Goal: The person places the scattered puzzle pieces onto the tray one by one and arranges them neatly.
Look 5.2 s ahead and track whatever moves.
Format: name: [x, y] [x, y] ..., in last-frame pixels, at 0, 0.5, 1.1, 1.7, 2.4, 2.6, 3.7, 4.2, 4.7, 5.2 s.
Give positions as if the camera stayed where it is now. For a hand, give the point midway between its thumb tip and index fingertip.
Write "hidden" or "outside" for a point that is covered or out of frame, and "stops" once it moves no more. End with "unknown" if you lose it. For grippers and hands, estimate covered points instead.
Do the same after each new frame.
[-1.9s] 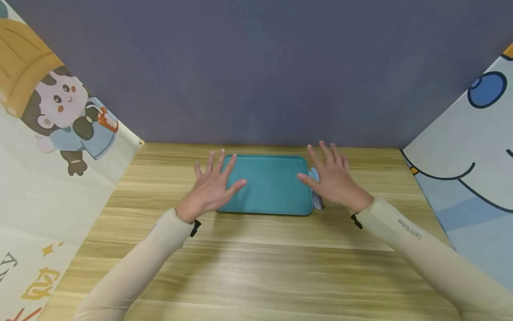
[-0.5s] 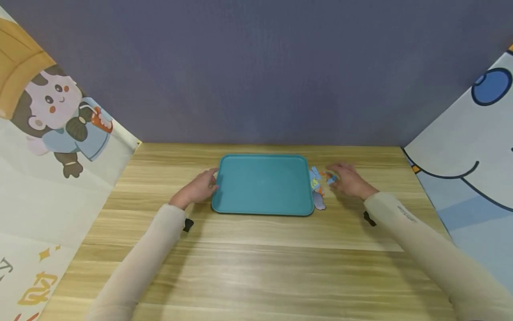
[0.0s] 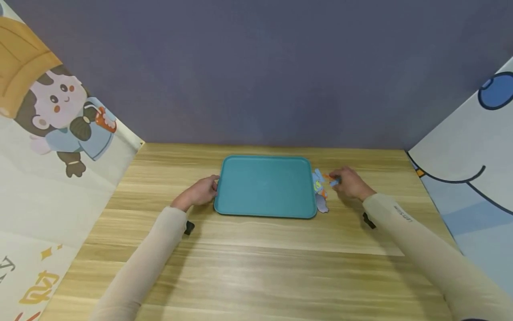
small blue and lilac puzzle piece: [334, 183] [335, 182] [324, 176] [296, 171] [263, 173] [257, 175] [240, 176] [234, 174] stops
right hand: [335, 182] [334, 181] [324, 175] [293, 172] [262, 177] [256, 178] [240, 177] [233, 175] [248, 166] [278, 158]

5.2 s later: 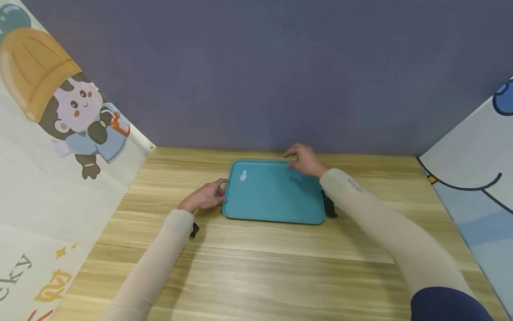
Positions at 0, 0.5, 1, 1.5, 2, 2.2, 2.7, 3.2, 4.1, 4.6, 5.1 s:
orange puzzle piece: [339, 181] [339, 181] [339, 181] [339, 181] [339, 180] [339, 180] [336, 175] [317, 169] [279, 177] [265, 178] [255, 178]
right hand: [287, 162] [317, 161] [335, 168] [342, 181] [340, 181] [341, 182] [337, 176] [318, 171] [279, 178] [265, 178] [255, 178]

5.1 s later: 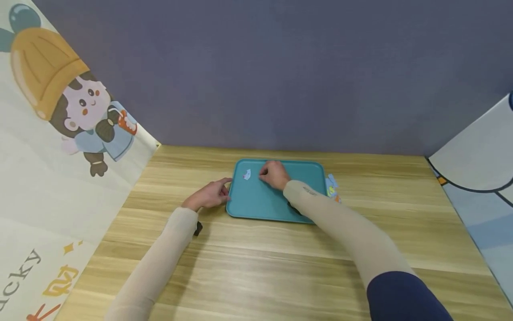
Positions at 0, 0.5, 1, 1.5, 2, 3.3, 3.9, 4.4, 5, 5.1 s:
right hand: [261, 177] [256, 176] [272, 168] [301, 165] [326, 169] [332, 185] [337, 182] stops

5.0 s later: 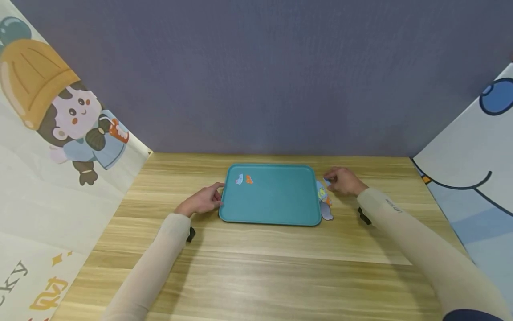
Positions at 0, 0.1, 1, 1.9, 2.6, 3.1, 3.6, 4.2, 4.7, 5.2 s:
narrow light blue puzzle piece: [327, 183] [327, 182] [330, 184] [302, 177] [279, 181] [269, 182] [264, 182] [260, 181] stops
right hand: [329, 183] [330, 183] [332, 184] [303, 180] [279, 184] [270, 185] [264, 184] [258, 183] [260, 182] [266, 179]

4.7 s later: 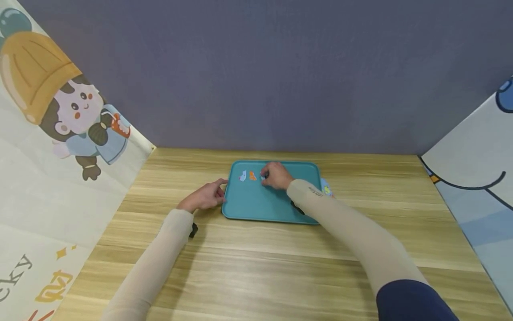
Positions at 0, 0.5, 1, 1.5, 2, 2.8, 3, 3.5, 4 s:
right hand: [263, 179] [270, 176] [287, 167] [310, 165] [325, 167] [328, 185] [327, 184] [326, 184] [330, 181]

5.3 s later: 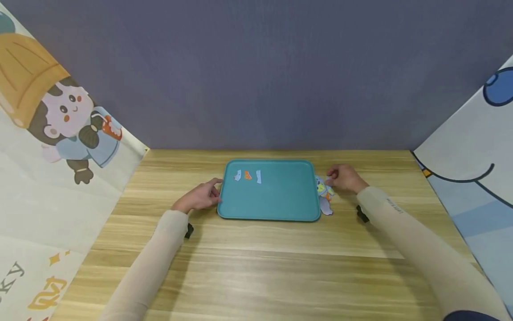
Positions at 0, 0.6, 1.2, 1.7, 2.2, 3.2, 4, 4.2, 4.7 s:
wide pale blue puzzle piece: [328, 182] [328, 183] [329, 184] [330, 185] [331, 187] [326, 174] [297, 172] [291, 172] [283, 173]
right hand: [330, 180] [330, 185] [333, 187] [334, 189] [336, 190] [330, 177] [299, 177] [293, 177] [284, 177]

